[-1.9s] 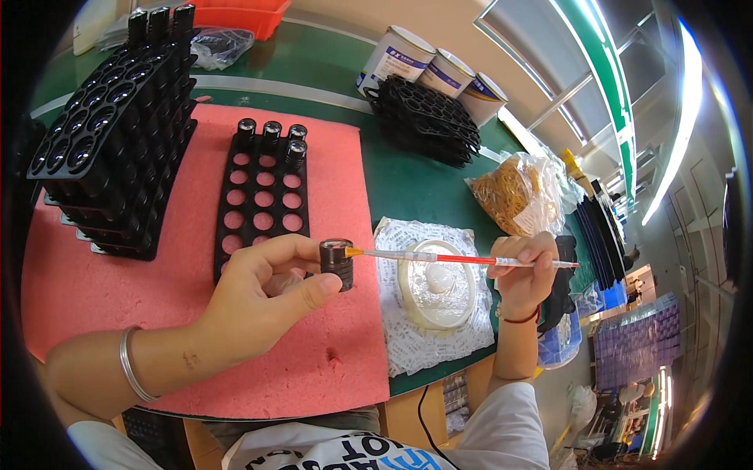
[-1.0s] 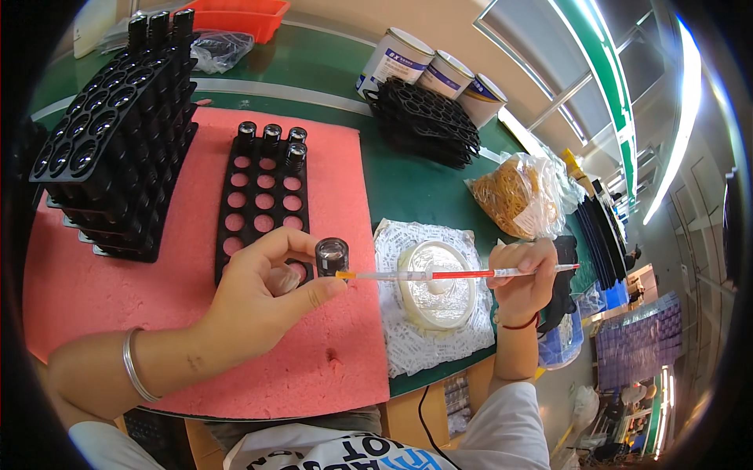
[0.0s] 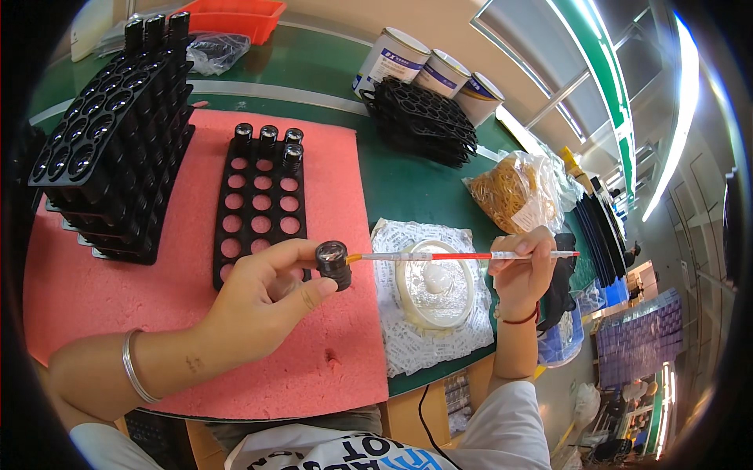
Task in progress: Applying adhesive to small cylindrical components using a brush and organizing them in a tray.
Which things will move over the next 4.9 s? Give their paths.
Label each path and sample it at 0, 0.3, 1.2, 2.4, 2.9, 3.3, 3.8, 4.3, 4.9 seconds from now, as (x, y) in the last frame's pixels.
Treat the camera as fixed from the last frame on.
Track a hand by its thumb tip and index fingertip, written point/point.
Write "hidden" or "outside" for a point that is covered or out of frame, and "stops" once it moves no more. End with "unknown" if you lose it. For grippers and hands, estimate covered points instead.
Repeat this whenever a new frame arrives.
red and white thin brush: (464, 256) (470, 237) (484, 227) (517, 254) (536, 301) (522, 300) (515, 248) (462, 260) (453, 266)
small black cylindrical component: (334, 266) (341, 279) (161, 31) hidden hidden hidden hidden (167, 38) (167, 38)
small black cylindrical component: (242, 137) (242, 137) (242, 137) (231, 133) (317, 305) (311, 302) (318, 301) (326, 275) (323, 271)
left hand: (331, 287)/(335, 261) (338, 306)/(344, 275) (158, 44)/(149, 34) (237, 145)/(227, 124) (306, 307)/(324, 287) (297, 312)/(314, 283) (305, 313)/(319, 287) (331, 305)/(321, 281) (331, 300)/(322, 276)
right hand: (551, 242)/(521, 253) (551, 234)/(523, 242) (549, 228)/(525, 235) (562, 256)/(529, 257) (589, 316)/(550, 301) (570, 318)/(535, 302) (587, 217)/(559, 239) (552, 247)/(529, 250) (544, 261)/(521, 256)

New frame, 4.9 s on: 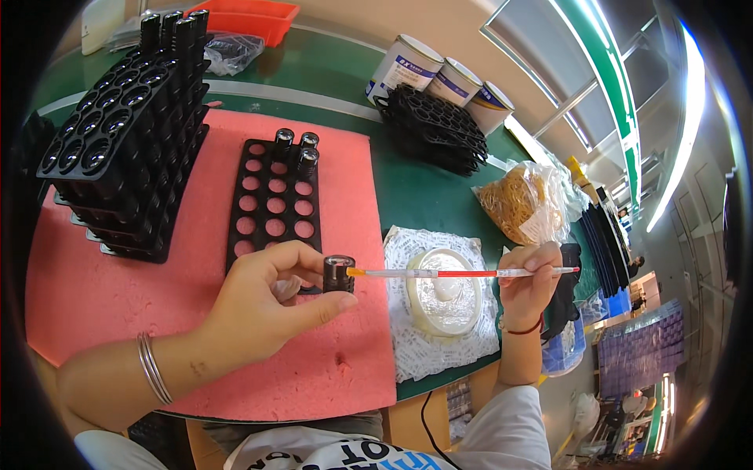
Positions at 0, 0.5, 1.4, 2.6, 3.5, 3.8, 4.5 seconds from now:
red and white thin brush: (464, 274) (465, 265) (458, 285) (475, 255) (499, 234) (501, 235) (505, 238)
small black cylindrical component: (339, 275) (338, 270) (334, 268) (336, 269) (160, 35) stops
left hand: (346, 304)/(336, 280) (339, 296)/(342, 266) (345, 295)/(329, 268) (339, 295)/(341, 262) (158, 43)/(140, 45) (158, 45)/(138, 49) (288, 144)/(264, 122)
right hand: (552, 270)/(529, 265) (545, 263)/(524, 259) (548, 290)/(519, 281) (552, 265)/(527, 260) (556, 242)/(534, 241) (556, 241)/(535, 241) (549, 239)/(531, 240)

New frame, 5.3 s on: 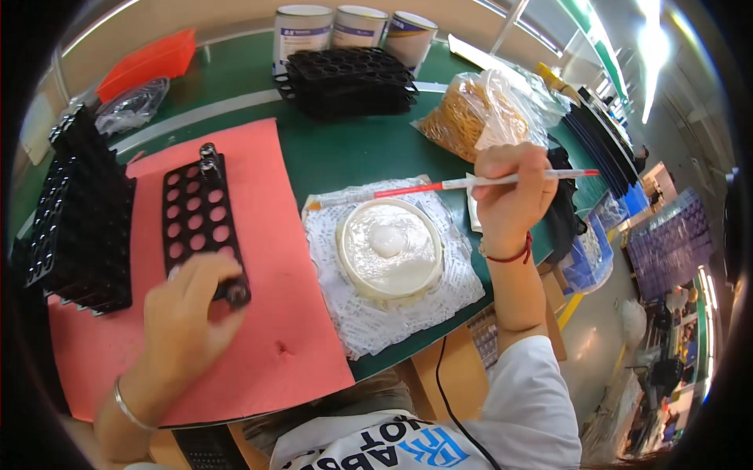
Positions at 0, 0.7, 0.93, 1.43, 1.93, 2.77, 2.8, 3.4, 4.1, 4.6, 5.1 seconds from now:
red and white thin brush: (453, 184) (474, 224) (469, 216) (431, 190) (386, 224) (376, 216) (376, 217) (375, 233) (364, 223) (366, 217) (380, 191)
small black cylindrical component: (234, 291) (257, 304) (261, 307) (254, 279) (255, 268) (252, 259) (251, 260) (249, 265) (247, 259) stops
left hand: (233, 294)/(234, 267) (245, 315)/(247, 280) (249, 316)/(251, 283) (254, 311)/(242, 284) (249, 297)/(245, 276) (239, 289)/(243, 266) (239, 288)/(243, 265) (247, 295)/(236, 278) (237, 286)/(237, 266) stops
right hand: (535, 151)/(496, 173) (568, 205)/(511, 222) (559, 168)/(512, 208) (533, 124)/(504, 159) (502, 181)/(468, 196) (475, 191)/(447, 197) (474, 189)/(448, 196) (483, 206)/(456, 207) (455, 210)/(435, 206) (455, 196)/(433, 194) (469, 179)/(449, 179)

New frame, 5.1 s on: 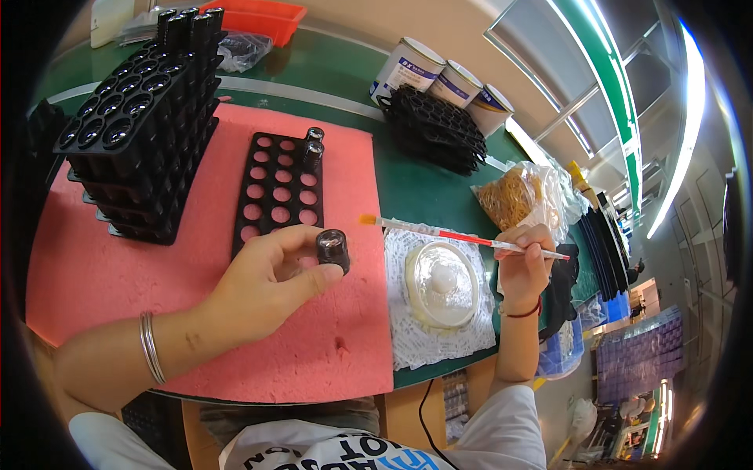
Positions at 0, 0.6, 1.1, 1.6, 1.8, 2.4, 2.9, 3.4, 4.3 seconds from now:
red and white thin brush: (466, 237) (450, 274) (449, 268) (453, 258) (456, 256) (473, 230) (478, 216) (481, 215) (496, 222)
small black cylindrical component: (333, 251) (328, 257) (328, 261) (334, 260) (335, 261) (347, 298) outside (158, 30) (155, 34)
left hand: (337, 274)/(340, 253) (345, 286)/(327, 261) (345, 294)/(321, 260) (344, 286)/(341, 259) (338, 283)/(348, 251) (349, 325)/(344, 290) (159, 14)/(148, 8) (157, 43)/(137, 50) (313, 165)/(289, 143)
right hand: (536, 250)/(518, 246) (541, 268)/(514, 266) (535, 261)/(506, 262) (536, 244)/(510, 249) (537, 244)/(510, 249) (544, 231)/(523, 236) (534, 225)/(514, 227) stops

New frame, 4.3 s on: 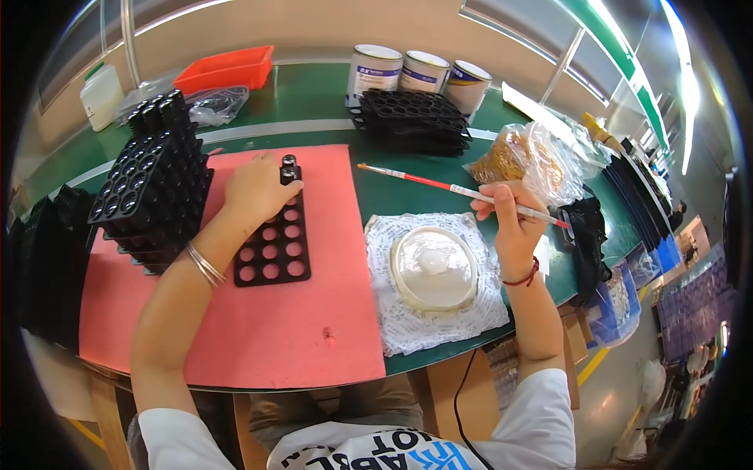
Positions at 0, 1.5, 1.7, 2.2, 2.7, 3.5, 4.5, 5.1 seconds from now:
red and white thin brush: (464, 190) (505, 226) (495, 228) (492, 220) (474, 208) (434, 228) (444, 222) (437, 236)
small black cylindrical component: (288, 176) (319, 273) (319, 272) (325, 271) (316, 257) (313, 250) stops
left hand: (296, 184)/(272, 171) (322, 287)/(320, 246) (324, 288)/(318, 251) (325, 292)/(317, 269) (320, 276)/(315, 261) (319, 270)/(314, 254) (316, 268)/(318, 250) (324, 271)/(308, 252)
right hand: (500, 185)/(484, 190) (571, 191)/(538, 220) (559, 183)/(532, 218) (560, 161)/(542, 194) (553, 165)/(534, 180) (519, 196)/(500, 207) (525, 189)/(508, 202) (522, 204)/(501, 213)

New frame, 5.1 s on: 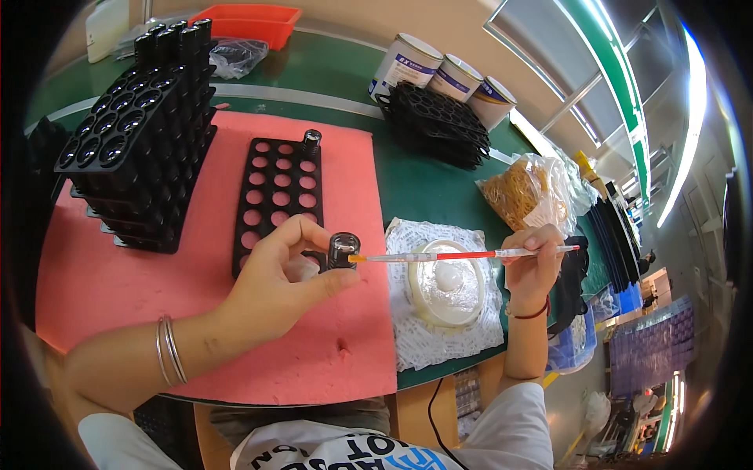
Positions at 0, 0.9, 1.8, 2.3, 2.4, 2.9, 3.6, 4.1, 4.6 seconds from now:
red and white thin brush: (465, 255) (464, 244) (475, 238) (477, 237) (477, 239) (468, 247) (466, 248) (468, 238) (465, 248)
left hand: (354, 279)/(333, 252) (343, 266)/(341, 249) (341, 265)/(337, 249) (340, 262)/(336, 249) (341, 263)/(337, 249) (343, 264)/(339, 250) (348, 270)/(343, 247) (339, 264)/(344, 245) (343, 269)/(342, 249)
right hand: (555, 242)/(530, 245) (551, 235)/(525, 238) (559, 224)/(537, 232) (561, 224)/(539, 232) (561, 224)/(538, 233) (557, 233)/(533, 240) (553, 234)/(528, 240) (550, 227)/(528, 233) (551, 233)/(529, 241)

